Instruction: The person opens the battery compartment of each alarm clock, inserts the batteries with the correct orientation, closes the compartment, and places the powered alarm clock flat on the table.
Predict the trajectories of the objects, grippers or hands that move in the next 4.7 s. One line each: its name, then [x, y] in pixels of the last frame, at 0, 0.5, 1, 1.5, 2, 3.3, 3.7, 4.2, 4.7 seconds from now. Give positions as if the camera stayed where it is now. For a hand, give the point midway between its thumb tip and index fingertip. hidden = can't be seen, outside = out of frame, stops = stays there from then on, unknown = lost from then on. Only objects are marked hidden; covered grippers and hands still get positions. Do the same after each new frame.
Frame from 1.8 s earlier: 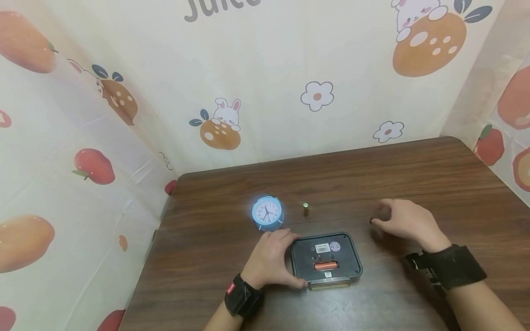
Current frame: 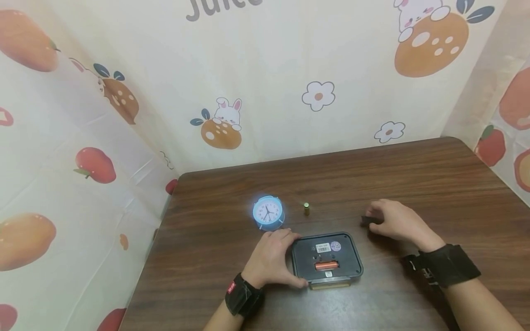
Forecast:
black battery cover: [371, 220] [361, 218] [354, 224] [343, 239] [329, 260] [325, 265] stops
right hand: [373, 224] [360, 222] [351, 229] [339, 242] [327, 267] [323, 270] stops

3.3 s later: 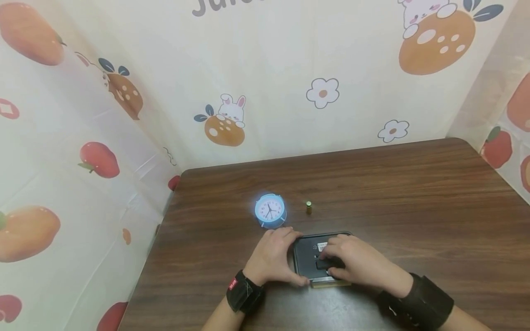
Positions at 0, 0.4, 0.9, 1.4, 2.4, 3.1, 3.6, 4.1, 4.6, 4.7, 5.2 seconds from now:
right hand: [326, 268] [328, 272] [329, 273] [328, 269] [325, 253] [324, 253] [324, 253] [324, 253] [325, 253] [324, 252] [337, 262]

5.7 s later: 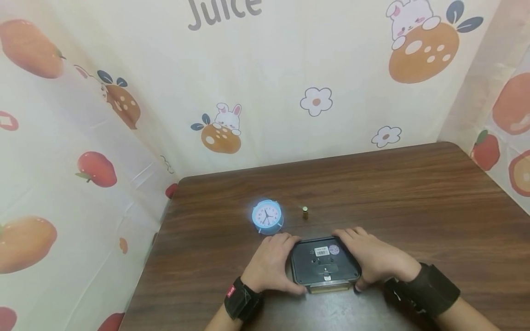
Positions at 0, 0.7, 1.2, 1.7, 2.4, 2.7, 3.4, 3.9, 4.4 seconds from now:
yellow rectangular alarm clock: [325, 263] [328, 260] [329, 256] [326, 262] [324, 262] [320, 262] [322, 263] [321, 260] [329, 251]
left hand: [306, 266] [306, 265] [310, 266] [312, 269] [315, 265] [316, 262] [318, 261] [314, 261] [316, 254]
right hand: [345, 262] [347, 252] [341, 248] [329, 258] [321, 259] [323, 259] [326, 270] [328, 264] [339, 254]

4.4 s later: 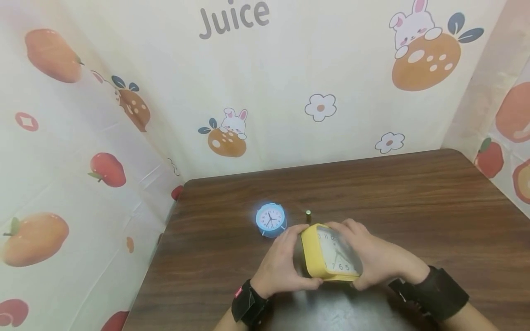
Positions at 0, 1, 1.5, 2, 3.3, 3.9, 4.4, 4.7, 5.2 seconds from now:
yellow rectangular alarm clock: [331, 253] [343, 248] [342, 249] [342, 250] [355, 251] stops
left hand: [318, 255] [324, 251] [323, 252] [323, 255] [292, 231] [269, 219] [266, 221] stops
right hand: [342, 257] [352, 250] [351, 251] [351, 253] [337, 242] [299, 239] [275, 229] [270, 227] [272, 221]

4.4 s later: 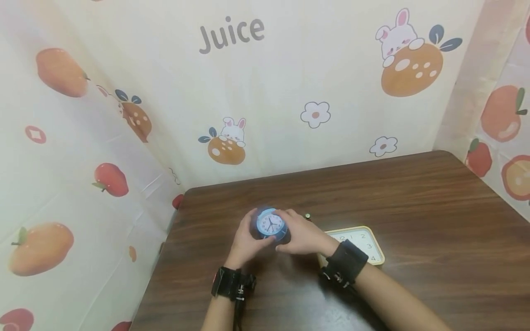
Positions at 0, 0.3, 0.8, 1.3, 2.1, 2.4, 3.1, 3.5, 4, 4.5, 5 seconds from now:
left hand: [266, 224] [266, 226] [264, 226] [263, 229] [265, 234] [267, 235] [268, 235] [268, 237] [268, 237] [263, 232] [268, 236]
right hand: [275, 231] [270, 230] [272, 224] [271, 227] [272, 234] [270, 236] [266, 237] [264, 238] [262, 238] [267, 233] [274, 232]

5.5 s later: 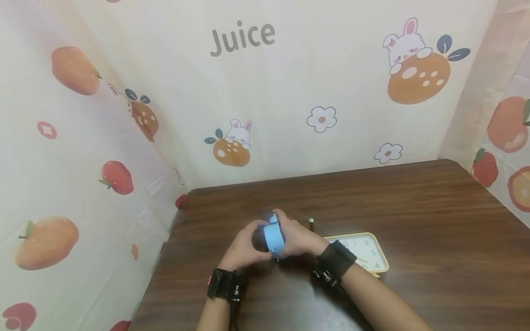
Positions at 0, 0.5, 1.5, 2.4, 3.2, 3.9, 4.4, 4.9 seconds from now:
right hand: [274, 234] [268, 237] [264, 246] [269, 245] [267, 246] [268, 252] stops

